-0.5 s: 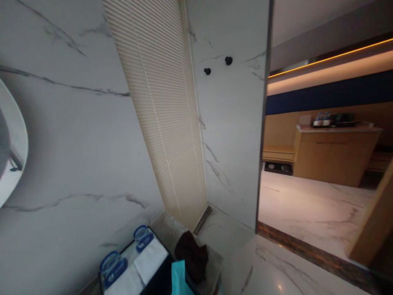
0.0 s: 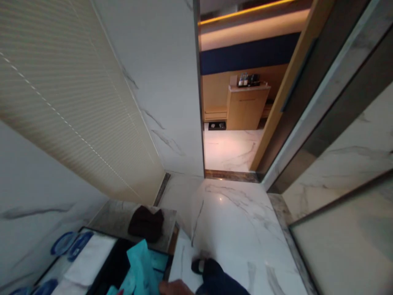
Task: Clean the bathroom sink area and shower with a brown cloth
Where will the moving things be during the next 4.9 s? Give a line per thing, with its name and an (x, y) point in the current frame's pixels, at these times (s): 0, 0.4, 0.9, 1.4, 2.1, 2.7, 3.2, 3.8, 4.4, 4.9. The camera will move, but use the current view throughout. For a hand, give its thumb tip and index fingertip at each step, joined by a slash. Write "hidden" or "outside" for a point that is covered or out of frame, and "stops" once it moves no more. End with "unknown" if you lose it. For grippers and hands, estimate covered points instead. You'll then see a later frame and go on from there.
black amenity box drawer: (134, 270) (134, 270) (134, 270) (134, 270) (134, 270) (134, 270) (134, 270) (134, 270) outside outside

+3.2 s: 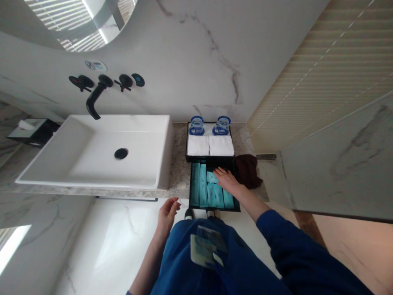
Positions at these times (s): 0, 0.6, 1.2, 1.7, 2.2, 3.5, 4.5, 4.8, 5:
black amenity box drawer: (214, 187) (214, 187) (211, 185) (213, 187) (212, 185) (210, 165) stops
left hand: (178, 202)/(178, 200) (183, 206)/(180, 203) (193, 204)/(188, 201) (192, 208)/(192, 206) (190, 200)/(190, 201) (193, 171)/(188, 165) (192, 160)/(184, 153) (192, 159)/(184, 152) (186, 166)/(181, 161)
right hand: (219, 182)/(213, 172) (230, 180)/(228, 170) (235, 211)/(233, 196) (240, 210)/(234, 193) (237, 203)/(235, 193) unknown

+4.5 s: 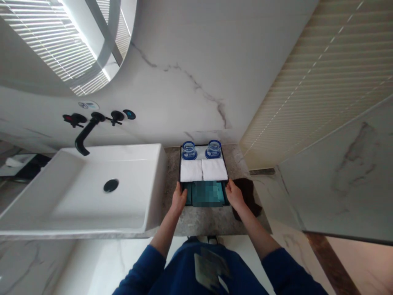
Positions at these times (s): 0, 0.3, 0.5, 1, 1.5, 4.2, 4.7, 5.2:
brown cloth: (247, 195) (247, 195) (242, 198) (210, 227) (198, 232) hidden (217, 278) (226, 235)
left hand: (186, 189)/(178, 181) (186, 189)/(178, 180) (180, 198)/(175, 191) (177, 267)/(173, 266) outside outside/(99, 285) (174, 259)/(178, 250) unknown
right hand: (227, 187)/(226, 179) (228, 188)/(227, 180) (237, 197)/(240, 186) (214, 241)/(204, 233) (210, 236)/(195, 233) unknown

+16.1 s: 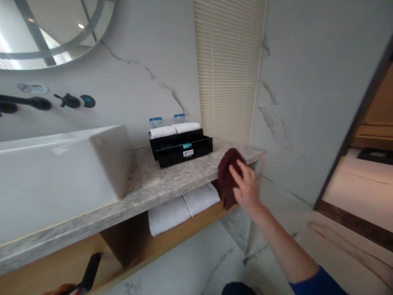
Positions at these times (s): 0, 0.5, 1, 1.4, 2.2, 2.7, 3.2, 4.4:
brown cloth: (230, 173) (256, 209) (205, 214) (123, 220) (63, 175) (76, 179) (52, 209) (91, 196)
right hand: (235, 181)/(228, 166) (259, 199)/(263, 186) unknown

